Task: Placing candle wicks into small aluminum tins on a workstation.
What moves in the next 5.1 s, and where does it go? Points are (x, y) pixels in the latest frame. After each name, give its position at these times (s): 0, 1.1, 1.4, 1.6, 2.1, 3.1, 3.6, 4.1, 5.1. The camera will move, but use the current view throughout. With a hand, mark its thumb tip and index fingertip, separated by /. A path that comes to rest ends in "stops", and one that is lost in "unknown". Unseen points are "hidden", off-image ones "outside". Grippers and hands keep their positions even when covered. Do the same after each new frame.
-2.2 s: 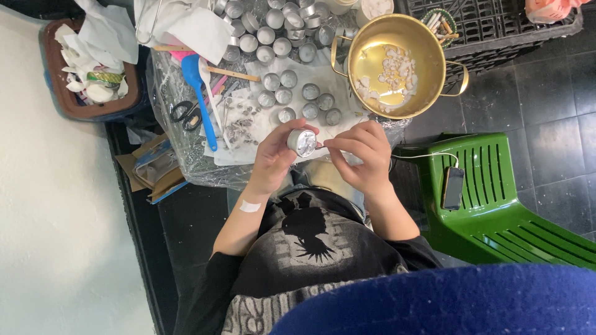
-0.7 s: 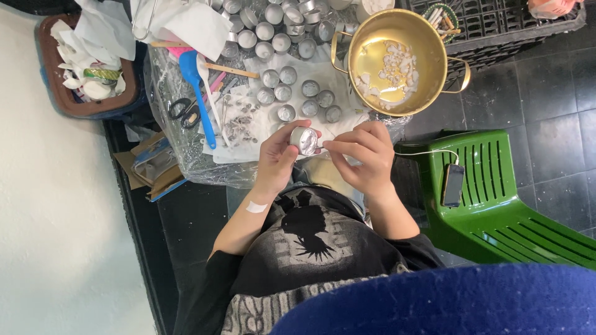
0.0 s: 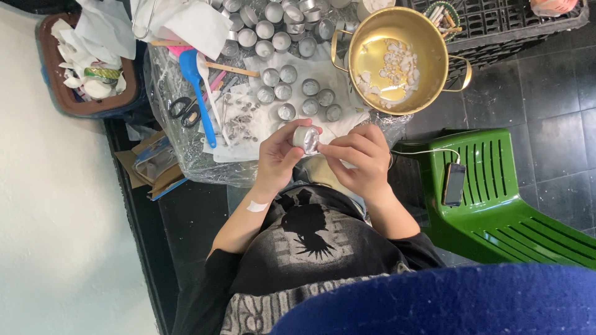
small aluminum tin: (306, 140) (317, 145) (313, 132) (298, 135) (312, 124) stops
small aluminum tin: hidden (285, 129) hidden hidden hidden (304, 135) (304, 144) (308, 145) (303, 142)
left hand: (300, 150)/(307, 122) (324, 163)/(316, 137) (316, 147)/(304, 115) (304, 143)/(301, 125) (309, 143)/(298, 117) (306, 150)/(292, 119) (307, 152)/(294, 130) (311, 154)/(302, 132) (312, 157)/(295, 131)
right hand: (328, 152)/(322, 146) (331, 146)/(329, 141) (365, 116)/(365, 114) (414, 81)/(416, 80) (420, 78)/(416, 63) (317, 139)/(314, 127) (320, 142)/(318, 131) (324, 139)/(325, 133) (321, 139)/(323, 132)

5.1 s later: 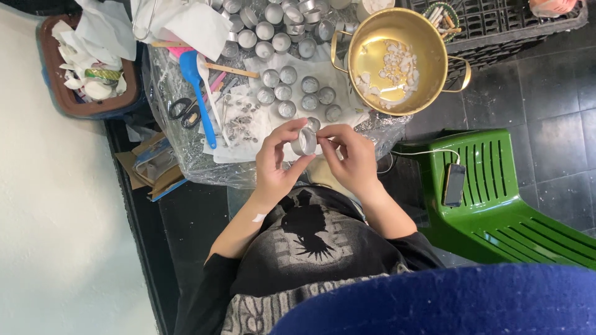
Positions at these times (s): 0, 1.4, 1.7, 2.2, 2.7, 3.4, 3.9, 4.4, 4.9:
small aluminum tin: (304, 141) (308, 147) (308, 146) (312, 147) (313, 151) (309, 159) stops
left hand: (313, 157)/(296, 131) (314, 164)/(310, 128) (313, 165)/(309, 128) (317, 164)/(312, 129) (319, 167)/(315, 133) (310, 174)/(311, 144) (308, 171)/(310, 142) stops
right hand: (322, 139)/(324, 132) (320, 143)/(322, 137) (324, 147)/(324, 140) (326, 140)/(326, 135) (325, 143)/(327, 137) (321, 152)/(325, 146) (323, 152)/(320, 142) (324, 150)/(327, 144) (327, 151)/(328, 145)

